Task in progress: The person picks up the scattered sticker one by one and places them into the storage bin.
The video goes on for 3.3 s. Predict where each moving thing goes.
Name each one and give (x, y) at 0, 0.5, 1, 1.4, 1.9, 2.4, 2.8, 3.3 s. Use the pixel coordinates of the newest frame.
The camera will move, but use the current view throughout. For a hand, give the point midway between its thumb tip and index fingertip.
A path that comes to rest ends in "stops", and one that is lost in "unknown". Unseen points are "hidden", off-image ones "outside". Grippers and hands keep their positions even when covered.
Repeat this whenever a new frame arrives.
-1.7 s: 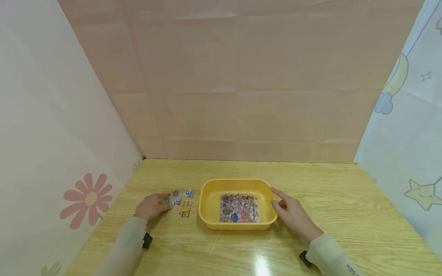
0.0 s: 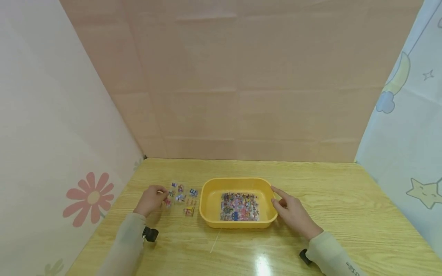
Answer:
clear cartoon sticker sheet: (182, 199) (180, 190) (185, 180) (196, 183) (209, 186) (218, 189) (223, 195) (231, 200)
left hand: (169, 195) (168, 188) (171, 181) (182, 181) (198, 183) (209, 186) (217, 191) (223, 200)

